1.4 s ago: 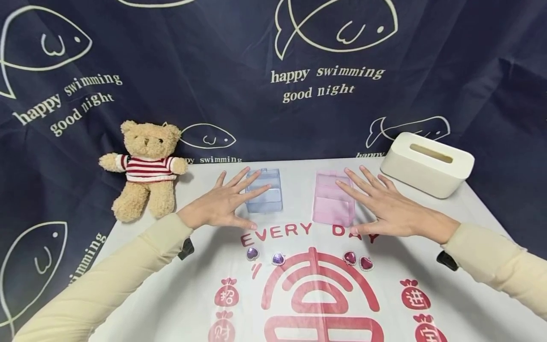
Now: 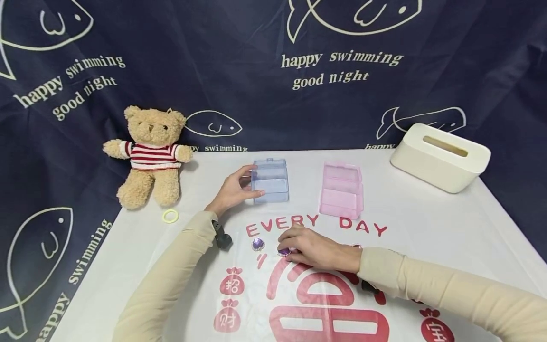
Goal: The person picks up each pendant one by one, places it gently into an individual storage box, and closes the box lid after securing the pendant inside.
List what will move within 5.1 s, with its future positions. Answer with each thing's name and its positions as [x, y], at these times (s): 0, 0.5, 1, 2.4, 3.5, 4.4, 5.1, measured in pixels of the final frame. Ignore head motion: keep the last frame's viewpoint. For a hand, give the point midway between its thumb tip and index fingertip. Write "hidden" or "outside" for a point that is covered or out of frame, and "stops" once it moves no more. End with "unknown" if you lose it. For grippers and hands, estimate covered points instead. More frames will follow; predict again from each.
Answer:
purple heart pendant: [285, 251] [284, 249] [278, 225] [261, 183] [264, 189] stops
right hand: [286, 256] [286, 253] [280, 229] [263, 188] [274, 190] [260, 252] [259, 250]

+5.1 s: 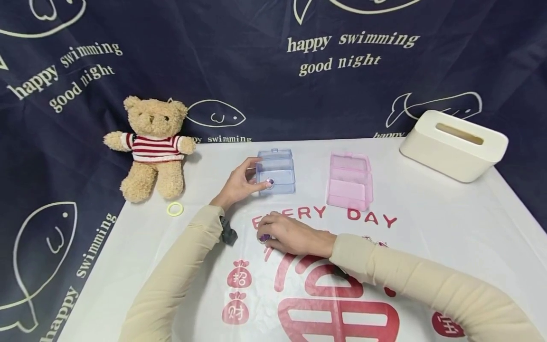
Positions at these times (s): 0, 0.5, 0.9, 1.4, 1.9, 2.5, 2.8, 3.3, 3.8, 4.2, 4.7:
purple heart pendant: [266, 237] [268, 214] [276, 178] [276, 168] [278, 173] [278, 177] stops
left hand: [271, 172] [270, 172] [271, 171] [271, 172] [271, 172] [271, 172] [271, 173] [272, 171] [307, 163] [349, 181] [348, 184]
right hand: [266, 244] [266, 220] [277, 182] [278, 170] [283, 177] [285, 178] [284, 179] [296, 176] [363, 225] [370, 246] [370, 248]

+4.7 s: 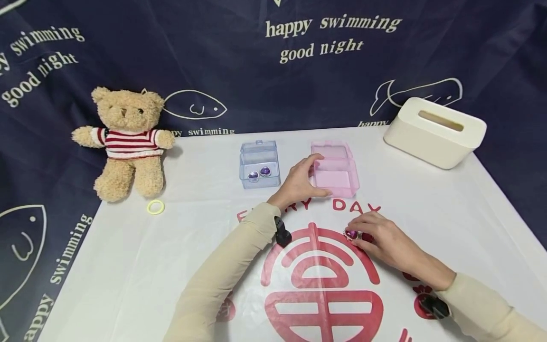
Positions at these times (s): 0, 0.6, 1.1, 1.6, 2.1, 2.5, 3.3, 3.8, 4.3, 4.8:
magenta heart pendant: [351, 234] [350, 230] [354, 188] [339, 172] [325, 176] [322, 178] stops
right hand: [355, 238] [355, 233] [359, 193] [343, 174] [331, 178] [329, 181] [357, 192] [368, 236] [370, 243] [371, 234]

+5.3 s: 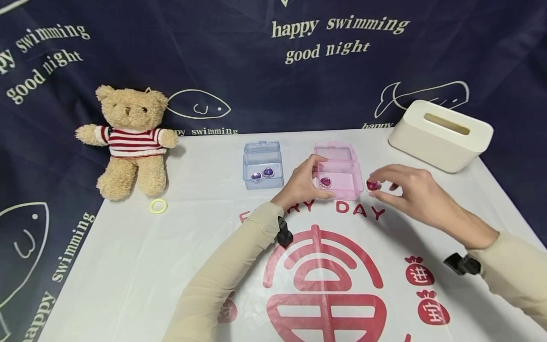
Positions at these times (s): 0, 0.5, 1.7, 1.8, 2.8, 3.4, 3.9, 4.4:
magenta heart pendant: [373, 185] [353, 167] [340, 181] stops
right hand: [378, 190] [358, 170] [345, 185] [345, 184] [356, 134] [362, 131] [359, 161] [355, 180]

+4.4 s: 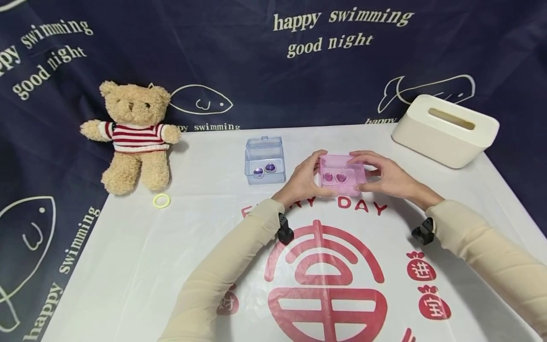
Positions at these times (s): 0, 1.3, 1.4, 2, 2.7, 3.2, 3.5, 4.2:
left hand: [337, 171] [289, 142] [277, 143] [260, 159] [259, 159] stops
right hand: [357, 176] [343, 137] [334, 135] [286, 135] [283, 121] [280, 130] [280, 147] [274, 164]

